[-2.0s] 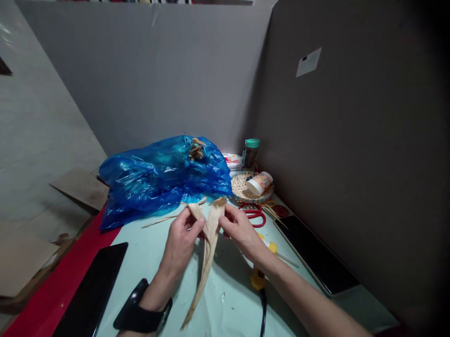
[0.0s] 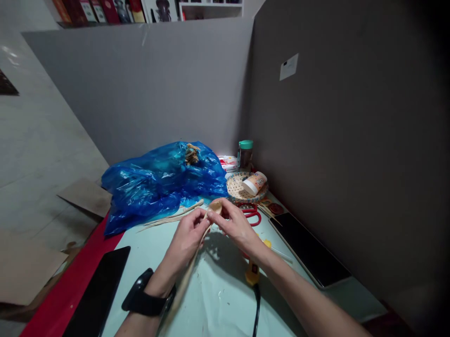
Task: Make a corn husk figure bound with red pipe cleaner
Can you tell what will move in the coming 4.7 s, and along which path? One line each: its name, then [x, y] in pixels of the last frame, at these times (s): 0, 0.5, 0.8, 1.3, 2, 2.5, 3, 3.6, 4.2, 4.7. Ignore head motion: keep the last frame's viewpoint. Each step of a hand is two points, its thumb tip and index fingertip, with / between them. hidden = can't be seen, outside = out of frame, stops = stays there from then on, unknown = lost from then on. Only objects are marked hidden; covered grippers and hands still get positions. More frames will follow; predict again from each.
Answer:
wide corn husk: [200, 245] [224, 222] [202, 265] [185, 267] [178, 267] [176, 269] [182, 272] [183, 277] [187, 283] [174, 275]
red-handled scissors: [247, 216] [247, 216] [247, 216] [247, 216] [230, 214] [225, 216] [214, 234] [219, 237] [224, 241] [247, 218]
left hand: [218, 216]/[213, 223] [226, 227]/[230, 234] [217, 225]/[218, 219] [196, 218]/[196, 224] [196, 220]/[193, 224] [193, 217]/[194, 219] [204, 225]/[201, 225] [209, 230]/[204, 235] [215, 240]/[210, 242] [181, 217]/[182, 221]
right hand: [210, 213]/[213, 217] [226, 194]/[224, 217] [210, 210]/[204, 226] [246, 239]/[248, 233] [249, 217]/[243, 211] [229, 226]/[226, 202] [216, 243]/[216, 230] [222, 239]/[225, 243] [228, 240]/[230, 247] [252, 218]/[245, 213]

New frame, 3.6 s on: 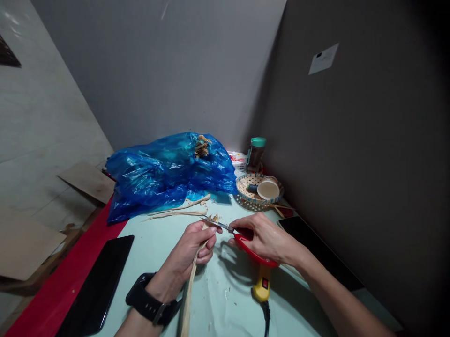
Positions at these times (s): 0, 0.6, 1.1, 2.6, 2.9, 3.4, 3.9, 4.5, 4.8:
wide corn husk: [192, 274] [195, 280] [181, 270] [215, 269] [212, 259] [203, 256] [206, 250] [203, 245] [218, 233]
red-handled scissors: [239, 238] [240, 241] [258, 218] stops
left hand: [220, 228]/[214, 232] [225, 238]/[219, 240] [191, 211]/[191, 215] [207, 211]/[204, 217] [211, 218]/[209, 219] [215, 213]/[211, 219] [209, 211]/[204, 214] [202, 210]/[198, 217] [223, 220]/[219, 225]
right hand: [233, 238]/[235, 242] [238, 240]/[240, 247] [261, 218]/[252, 212] [198, 232]/[204, 239] [207, 226]/[209, 237] [207, 234]/[208, 241] [210, 222]/[212, 232] [206, 236]/[212, 242] [221, 214]/[222, 222]

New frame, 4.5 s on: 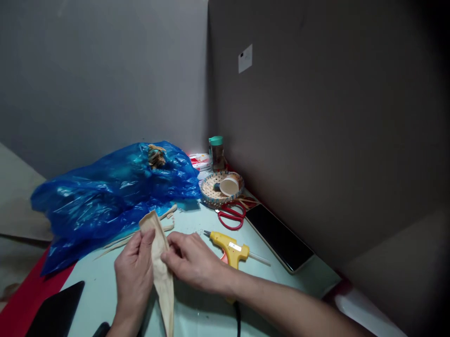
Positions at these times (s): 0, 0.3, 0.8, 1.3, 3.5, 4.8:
wide corn husk: [162, 269] [179, 248] [165, 243] [171, 232] [166, 253] [151, 179]
left hand: [157, 229]/[158, 237] [181, 234]/[181, 239] [159, 235]/[162, 242] [177, 236]/[178, 237] unknown
right hand: [163, 258]/[172, 262] [180, 227]/[183, 234] [167, 240]/[173, 243] [178, 234]/[173, 217] [174, 244]/[173, 245] [185, 160]/[172, 159]

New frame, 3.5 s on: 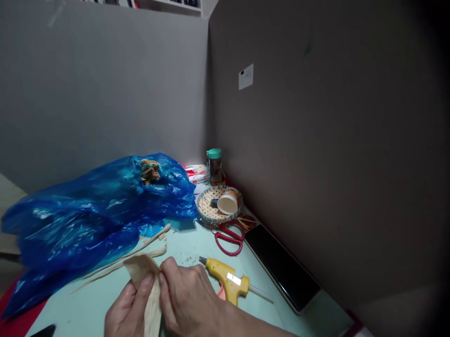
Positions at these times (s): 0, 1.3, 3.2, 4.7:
wide corn husk: [151, 298] [141, 197] hidden [187, 213]
paper cup: [228, 202] [228, 202] [226, 199] [205, 175]
woven basket tray: [219, 206] [219, 206] [219, 206] [206, 192]
dark thread spool: [214, 202] [214, 202] [214, 202] [203, 202]
right hand: [161, 285]/[161, 285] [179, 176]/[165, 175] [231, 193]/[225, 193] [212, 165]/[212, 160]

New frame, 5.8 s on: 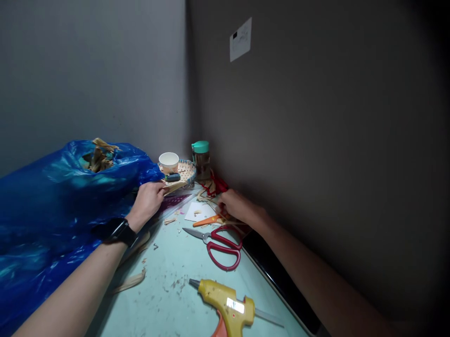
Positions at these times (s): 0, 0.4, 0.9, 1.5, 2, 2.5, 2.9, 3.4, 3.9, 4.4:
wide corn husk: [165, 191] [166, 185] [165, 185] [159, 185] [161, 185] [169, 191] [178, 202] [184, 210] [178, 224] [176, 235]
woven basket tray: [178, 175] [177, 171] [176, 171] [175, 171] [176, 171] [181, 175] [185, 188] [194, 195] [191, 200] [186, 206]
dark thread spool: [172, 178] [173, 174] [171, 174] hidden hidden [175, 177] [181, 189] [192, 198] [189, 203] [190, 215]
red pipe cleaners: [219, 184] [210, 187] [215, 188] [204, 190] [196, 200] [218, 187] [221, 194] [223, 195] [225, 196] hidden
left hand: [166, 188]/[169, 193] [167, 183]/[171, 188] [164, 184]/[168, 187] [164, 183]/[164, 189] [165, 184]/[165, 190] [170, 189]/[172, 194] [176, 201]/[181, 203] [185, 211]/[187, 217] [178, 222]/[180, 229] [179, 232]/[181, 240]
right hand: [227, 210]/[221, 214] [214, 199]/[206, 193] [226, 197]/[222, 199] [208, 200]/[202, 198] [202, 215]/[189, 210] [227, 188]/[217, 185] [229, 213]/[227, 213] unknown

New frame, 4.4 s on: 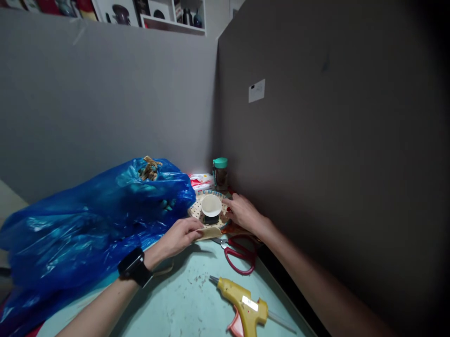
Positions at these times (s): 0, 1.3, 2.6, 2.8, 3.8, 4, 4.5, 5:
wide corn husk: [200, 235] [116, 201] [45, 204] [63, 203] [49, 226] [54, 209] [89, 208] [96, 194]
paper cup: [211, 207] [222, 195] [195, 198] [188, 199] stops
woven basket tray: [210, 212] [227, 211] [209, 222] stops
dark thread spool: [210, 220] [225, 212] [213, 214] stops
blue plastic bag of husks: [98, 227] [98, 227] [79, 216] [104, 213] [91, 206] [99, 203] [114, 204] [114, 205]
left hand: [203, 232]/[204, 240] [125, 197]/[119, 207] [48, 216]/[52, 213] [57, 215]/[65, 211] [57, 227]/[67, 191] [49, 212]/[57, 181] [97, 203]/[129, 189] [114, 194]/[121, 184]
right hand: [226, 213]/[221, 204] [230, 191]/[231, 188] [156, 167]/[157, 162] [127, 205]/[122, 205] [129, 171]/[125, 168] [134, 166]/[131, 163] [145, 167]/[140, 159] [163, 242]/[160, 243]

